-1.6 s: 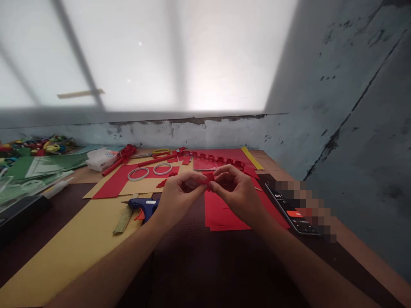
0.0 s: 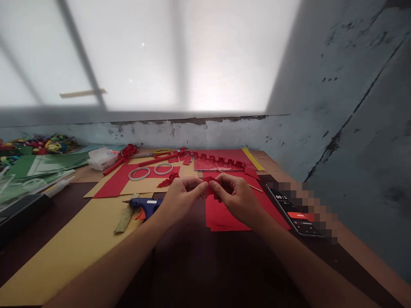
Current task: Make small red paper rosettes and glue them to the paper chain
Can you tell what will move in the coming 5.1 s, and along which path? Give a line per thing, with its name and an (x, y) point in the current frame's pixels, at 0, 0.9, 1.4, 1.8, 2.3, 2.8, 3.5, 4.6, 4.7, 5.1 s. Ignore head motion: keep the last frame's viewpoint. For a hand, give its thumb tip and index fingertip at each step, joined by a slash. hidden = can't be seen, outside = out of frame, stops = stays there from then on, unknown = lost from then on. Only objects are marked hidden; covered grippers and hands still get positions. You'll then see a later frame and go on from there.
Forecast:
left hand: (211, 182)/(210, 194) (207, 183)/(211, 183) (212, 187)/(216, 185) (212, 186)/(213, 183) (212, 187)/(214, 185) (209, 184)/(206, 182) (211, 185)/(209, 184) (207, 184)/(207, 183) stops
right hand: (210, 181)/(213, 193) (208, 181)/(212, 193) (212, 181)/(208, 178) (212, 180)/(211, 180) stops

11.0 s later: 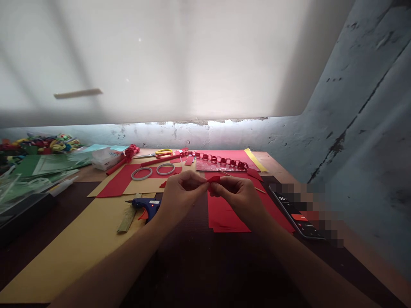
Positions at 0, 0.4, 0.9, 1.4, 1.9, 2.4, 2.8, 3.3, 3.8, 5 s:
left hand: (212, 184)/(208, 184) (208, 180)/(208, 179) (208, 180)/(205, 179) (208, 180)/(207, 178) (207, 183)/(206, 181) (213, 183)/(213, 186) (209, 182)/(212, 187) (205, 176)/(209, 179) (212, 181)/(210, 183) (211, 180)/(210, 176)
right hand: (212, 184)/(209, 189) (213, 182)/(212, 188) (212, 183)/(210, 190) (212, 184)/(211, 190) (211, 185)/(210, 191) (212, 186)/(210, 191) (212, 188)/(211, 192) (212, 187)/(212, 194) (212, 188)/(212, 193) (214, 183)/(213, 177)

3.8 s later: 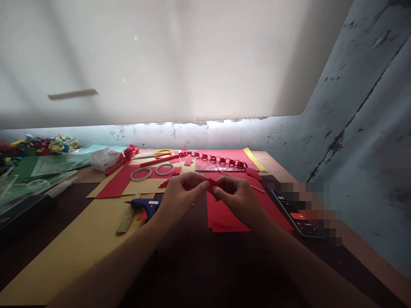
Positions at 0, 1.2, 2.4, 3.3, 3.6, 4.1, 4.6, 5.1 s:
left hand: (210, 181)/(209, 183) (210, 180)/(208, 176) (208, 179)/(207, 174) (208, 179)/(206, 176) (210, 181)/(209, 174) (210, 183)/(210, 175) (213, 185)/(216, 174) (214, 188)/(217, 174)
right hand: (211, 188)/(211, 192) (212, 183)/(212, 177) (212, 184)/(210, 182) (211, 186)/(207, 185) (211, 186)/(211, 183) (212, 186)/(217, 178) (211, 186)/(212, 178) (210, 184)/(209, 178)

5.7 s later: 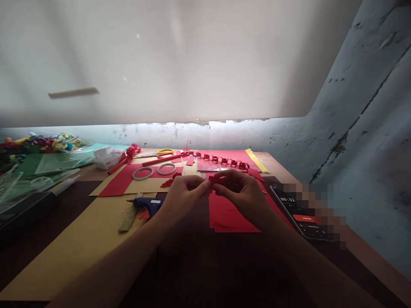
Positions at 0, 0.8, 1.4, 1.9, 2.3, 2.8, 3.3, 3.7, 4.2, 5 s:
right hand: (213, 184)/(213, 177) (213, 187)/(213, 181) (214, 184)/(219, 185) (217, 182)/(216, 178) (216, 183)/(219, 182) (214, 184)/(219, 184) stops

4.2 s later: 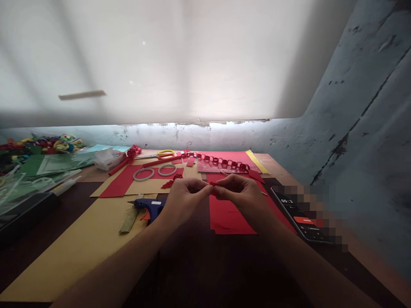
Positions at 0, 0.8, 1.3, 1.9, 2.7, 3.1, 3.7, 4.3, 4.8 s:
right hand: (213, 188)/(217, 187) (214, 191)/(219, 186) (212, 195)/(221, 187) (215, 189)/(222, 183) (214, 188)/(214, 182) (214, 187)/(217, 178) (215, 187)/(217, 179) (214, 187)/(214, 182) (215, 188)/(213, 181)

